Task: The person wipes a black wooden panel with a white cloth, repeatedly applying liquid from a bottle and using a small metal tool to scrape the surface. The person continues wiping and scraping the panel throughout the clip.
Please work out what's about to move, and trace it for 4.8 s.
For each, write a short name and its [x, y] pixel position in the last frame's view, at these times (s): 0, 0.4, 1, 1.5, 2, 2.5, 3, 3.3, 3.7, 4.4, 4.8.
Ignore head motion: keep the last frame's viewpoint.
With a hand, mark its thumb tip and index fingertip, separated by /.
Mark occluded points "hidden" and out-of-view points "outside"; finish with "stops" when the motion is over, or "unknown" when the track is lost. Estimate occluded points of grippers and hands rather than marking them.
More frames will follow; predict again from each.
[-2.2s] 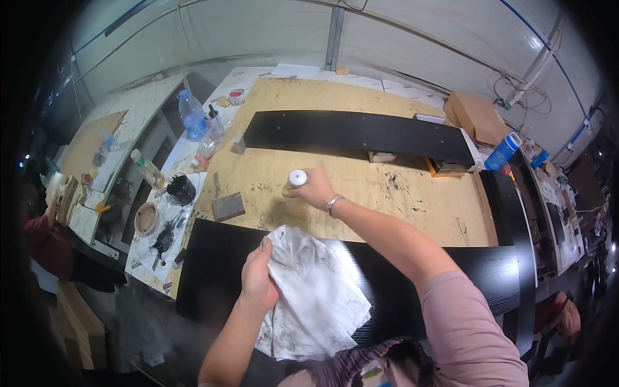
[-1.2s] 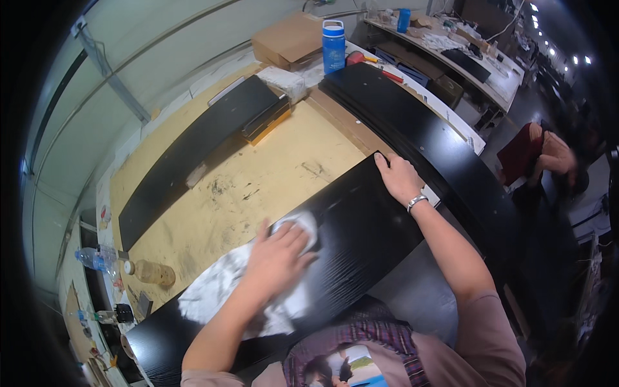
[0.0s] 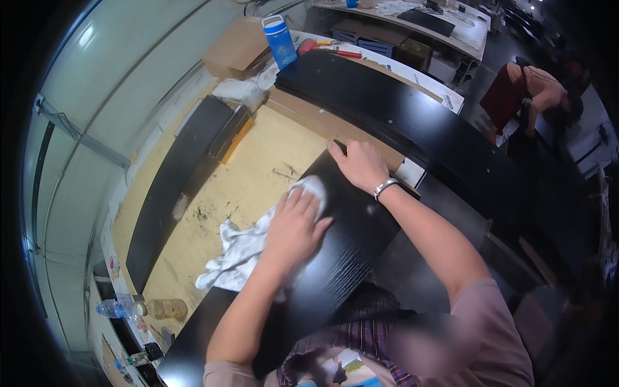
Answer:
stained white cloth: [256, 242] [231, 276] [202, 303] [278, 279] [301, 259] [320, 199] [335, 202] [319, 193] [249, 195] outside [287, 257]
black wooden panel: [300, 266] [298, 266] [291, 271] [291, 260] [294, 252] [290, 270] [283, 283] [282, 279] [286, 270] [287, 285] [286, 286]
left hand: [324, 224]/[311, 202] [287, 257]/[269, 233] [229, 282]/[228, 275] [338, 306]/[351, 289] [365, 281]/[376, 257] [385, 215]/[385, 193] [388, 229]/[389, 202] [361, 209]/[364, 185] [211, 176]/[219, 177] [184, 357]/[178, 352] [380, 256]/[370, 231]
right hand: [330, 145]/[349, 159] [330, 144]/[350, 157] [330, 145]/[349, 156] [326, 146]/[348, 160] [331, 142]/[345, 158] [408, 193]/[395, 191] [412, 201]/[398, 195] [417, 201]/[399, 195] [416, 200]/[398, 192] [422, 188]/[408, 183] [329, 148]/[325, 137]

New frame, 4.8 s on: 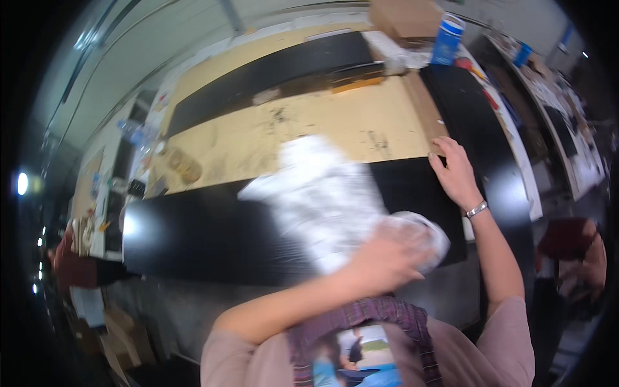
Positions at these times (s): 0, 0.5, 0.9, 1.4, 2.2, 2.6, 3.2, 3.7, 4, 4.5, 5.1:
stained white cloth: [334, 208] [163, 266] [225, 290] [246, 274] [373, 238] [378, 240] [391, 246] [390, 247] [291, 261] [156, 292] [143, 266]
black wooden panel: [295, 227] [279, 233] [277, 230] [278, 227] [313, 223] [325, 224] [332, 229] [330, 223] [306, 222] [271, 221] [248, 220]
left hand: [402, 271]/[414, 246] [200, 295]/[194, 276] [225, 299]/[222, 284] [261, 301]/[265, 287] [414, 273]/[435, 250] [421, 277]/[443, 258] [436, 281]/[456, 265] [432, 284]/[452, 267] [322, 287]/[337, 271] [174, 292]/[165, 279] [147, 259]/[140, 247]
right hand: [435, 156]/[437, 146] [420, 148]/[431, 160] [420, 142]/[435, 157] [419, 141]/[434, 157] [408, 145]/[418, 158] [408, 148]/[416, 164] [404, 150]/[412, 165] [404, 149]/[413, 165] [410, 147]/[419, 164] [424, 143]/[440, 156] [364, 130]/[376, 137]

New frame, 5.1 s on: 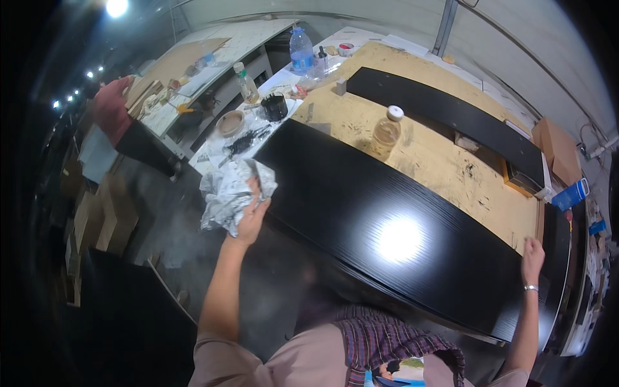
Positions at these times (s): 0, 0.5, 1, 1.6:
stained white cloth: [232, 193] [221, 168] [362, 66] [338, 122]
black wooden panel: [382, 230] [369, 219] [364, 222] [365, 225]
left hand: [269, 201]/[265, 180] [212, 137]/[211, 130] [334, 55]/[330, 48] [253, 169]/[250, 158]
right hand: [528, 239]/[527, 246] [403, 182]/[415, 196] [404, 184]/[413, 199] [409, 187]/[417, 202]

